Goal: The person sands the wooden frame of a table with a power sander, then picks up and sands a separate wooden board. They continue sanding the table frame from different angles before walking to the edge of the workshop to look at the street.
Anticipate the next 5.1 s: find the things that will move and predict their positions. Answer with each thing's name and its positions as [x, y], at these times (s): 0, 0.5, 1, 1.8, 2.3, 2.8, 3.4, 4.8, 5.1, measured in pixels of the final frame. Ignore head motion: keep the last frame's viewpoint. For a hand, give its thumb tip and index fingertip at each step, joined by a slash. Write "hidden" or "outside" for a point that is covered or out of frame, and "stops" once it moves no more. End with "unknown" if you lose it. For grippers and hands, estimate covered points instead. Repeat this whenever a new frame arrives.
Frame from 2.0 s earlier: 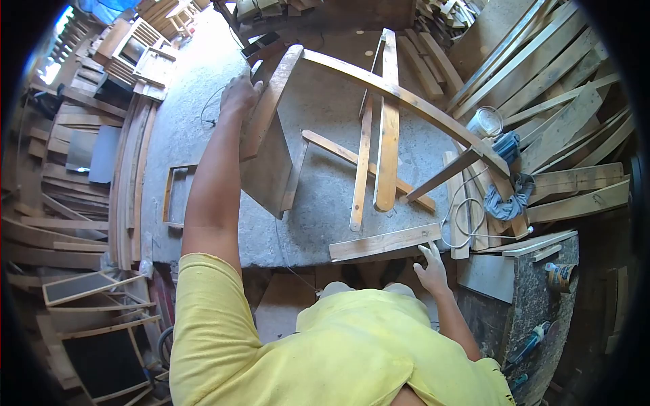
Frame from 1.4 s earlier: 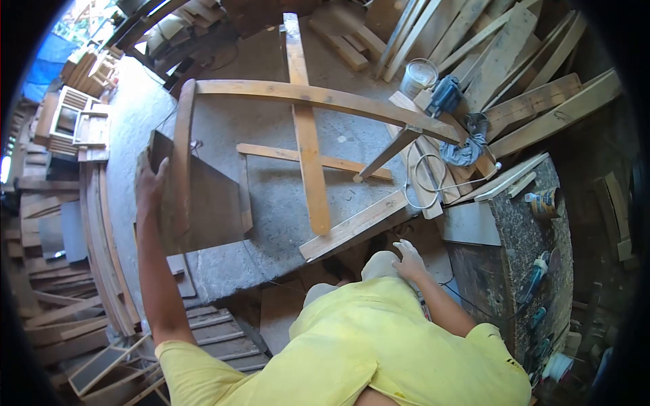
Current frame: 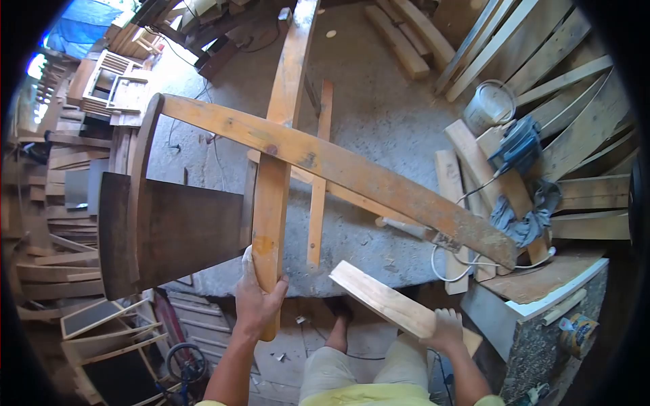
wooden table frame with crossed legs: [272, 178] [274, 179] [273, 173] [281, 169] [273, 189] [259, 179] [273, 171] [264, 205] [263, 201]
short curved pale wooden board: [398, 307] [485, 283] [465, 170] [371, 124] [378, 116] [363, 120] [373, 132] stops
left hand: [283, 278]/[260, 251] [281, 285]/[251, 255] [281, 280]/[252, 250] [280, 294]/[263, 275] [256, 301]/[269, 301] [257, 277]/[262, 278] [270, 293]/[240, 269] [243, 318]/[244, 302] [261, 326]/[234, 292]
right hand: [422, 341]/[437, 317] [485, 334]/[509, 317] [494, 222]/[508, 206] [383, 152]/[398, 134] [401, 144]/[407, 126] [387, 143]/[390, 123] [448, 137]/[445, 120] outside [420, 395]/[446, 383]

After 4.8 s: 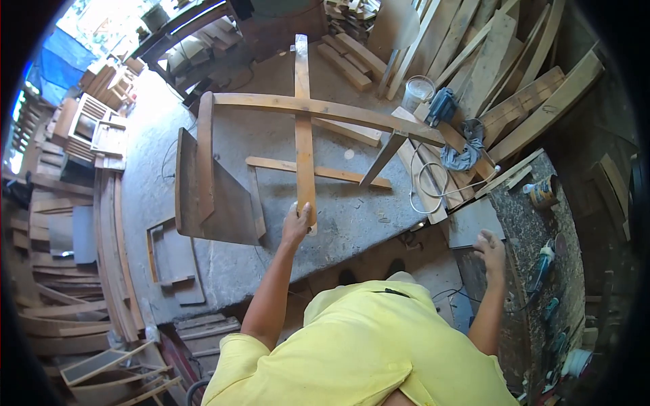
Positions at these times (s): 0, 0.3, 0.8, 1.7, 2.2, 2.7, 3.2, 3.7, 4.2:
wooden table frame with crossed legs: [303, 147] [302, 144] [299, 141] [308, 146] [308, 145] [304, 154] [307, 155] [307, 155] [304, 162]
left hand: [311, 204]/[303, 205] [323, 210]/[299, 192] [318, 211]/[293, 192] [317, 229]/[294, 204] [304, 229]/[284, 205] [301, 225]/[285, 210] [305, 231]/[288, 217] [208, 231]/[198, 236] [205, 243]/[196, 244]
right hand: [482, 236]/[482, 230] [446, 212]/[455, 197] [410, 144]/[412, 117] [429, 160]/[428, 145] [428, 166]/[429, 149] [426, 166]/[423, 144] stops

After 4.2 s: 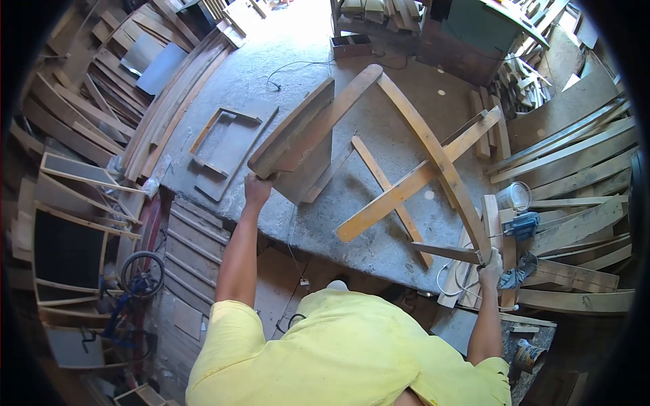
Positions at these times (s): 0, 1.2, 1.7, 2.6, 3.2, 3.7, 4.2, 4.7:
wooden table frame with crossed legs: [408, 181] [415, 180] [413, 183] [413, 183] [413, 183] [418, 181] [421, 181] [432, 179]
teal angle grinder with sanding disc: [490, 402] [490, 402] [486, 402] [508, 357] [487, 319] [494, 298] [496, 294] [503, 325]
left hand: [281, 172]/[272, 166] [362, 218]/[356, 214] [444, 296]/[446, 287] [478, 378]/[495, 355] [463, 250]/[480, 232] [462, 210]/[472, 206] stops
right hand: [482, 265]/[492, 249] outside [473, 403]/outside [512, 360]/[513, 341] [474, 320]/[490, 319] [480, 307]/[500, 301] [483, 303]/[501, 297] [490, 331]/[506, 331]

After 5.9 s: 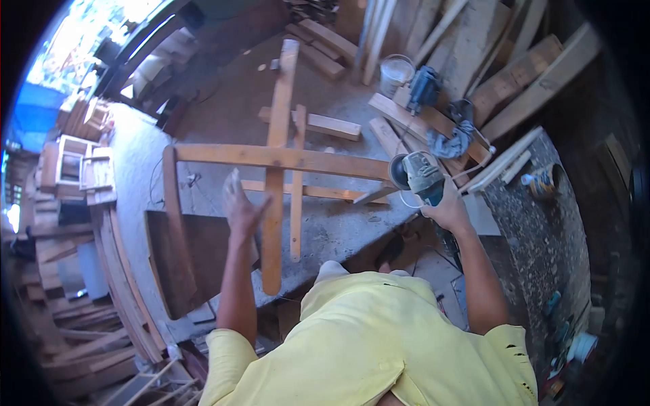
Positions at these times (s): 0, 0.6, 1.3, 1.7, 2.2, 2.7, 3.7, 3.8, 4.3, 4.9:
teal angle grinder with sanding disc: [426, 181] [353, 178] [304, 166] [351, 171] [394, 181] [361, 180] [447, 206] [451, 205] [405, 188] [388, 192]
left hand: [276, 200]/[243, 173] [278, 254]/[267, 243] [281, 254]/[267, 242] [278, 254]/[267, 239] [279, 254]/[267, 239] [279, 254]/[267, 239] [279, 254]/[269, 241] stops
right hand: [427, 206]/[442, 179] [356, 204]/[375, 172] [308, 190]/[325, 159] [351, 197]/[377, 161] [388, 207]/[413, 180] [356, 206]/[382, 182] [437, 228]/[460, 208] [438, 224]/[461, 208] [400, 213]/[423, 192] [391, 221]/[413, 199]

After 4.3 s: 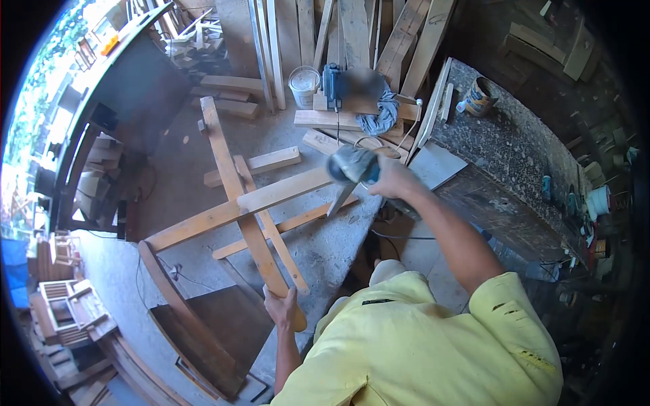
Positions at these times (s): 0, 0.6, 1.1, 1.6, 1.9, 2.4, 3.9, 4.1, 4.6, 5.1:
wooden table frame with crossed legs: [252, 233] [252, 233] [253, 234] [252, 231] [253, 236] [254, 239] [234, 341] [232, 334] [228, 334] [234, 339]
teal angle grinder with sanding disc: [364, 168] [352, 179] [393, 167] [386, 162] [438, 152] [349, 182] [168, 296] [196, 328] [195, 341] [154, 271]
left hand: [292, 289]/[278, 284] [292, 289]/[279, 284] [293, 289]/[280, 285] [292, 288]/[278, 284] [292, 288]/[278, 283] [289, 286]/[272, 281] [232, 400]/[209, 392] stops
right hand: [372, 190]/[381, 163] [368, 201]/[376, 173] [397, 190]/[410, 169] [393, 184]/[404, 161] [434, 174]/[447, 157] [360, 206]/[367, 173] [188, 298]/[170, 287] [214, 322]/[190, 314] [207, 330]/[185, 327] [175, 272]/[159, 264]

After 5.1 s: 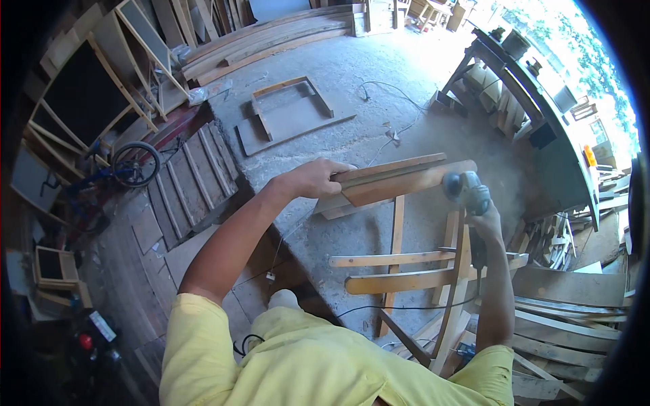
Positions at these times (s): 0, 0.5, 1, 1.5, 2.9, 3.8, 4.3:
wooden table frame with crossed legs: [416, 264] [422, 271] [428, 268] [426, 267] [445, 263] [444, 263] [449, 255]
teal angle grinder with sanding disc: [473, 195] [391, 215] [451, 201] [447, 209] [463, 198] [478, 183] [483, 189]
left hand: [335, 188]/[352, 173] [334, 188]/[353, 173] [337, 186]/[355, 171] [334, 186]/[352, 171] [380, 184]/[381, 174] [380, 184]/[378, 173] [379, 182]/[384, 171]
right hand: [466, 218]/[474, 202] [407, 242]/[417, 217] [447, 227]/[460, 209] [446, 236]/[459, 218] [466, 226]/[476, 208] [477, 208]/[487, 193] [479, 211]/[489, 200]

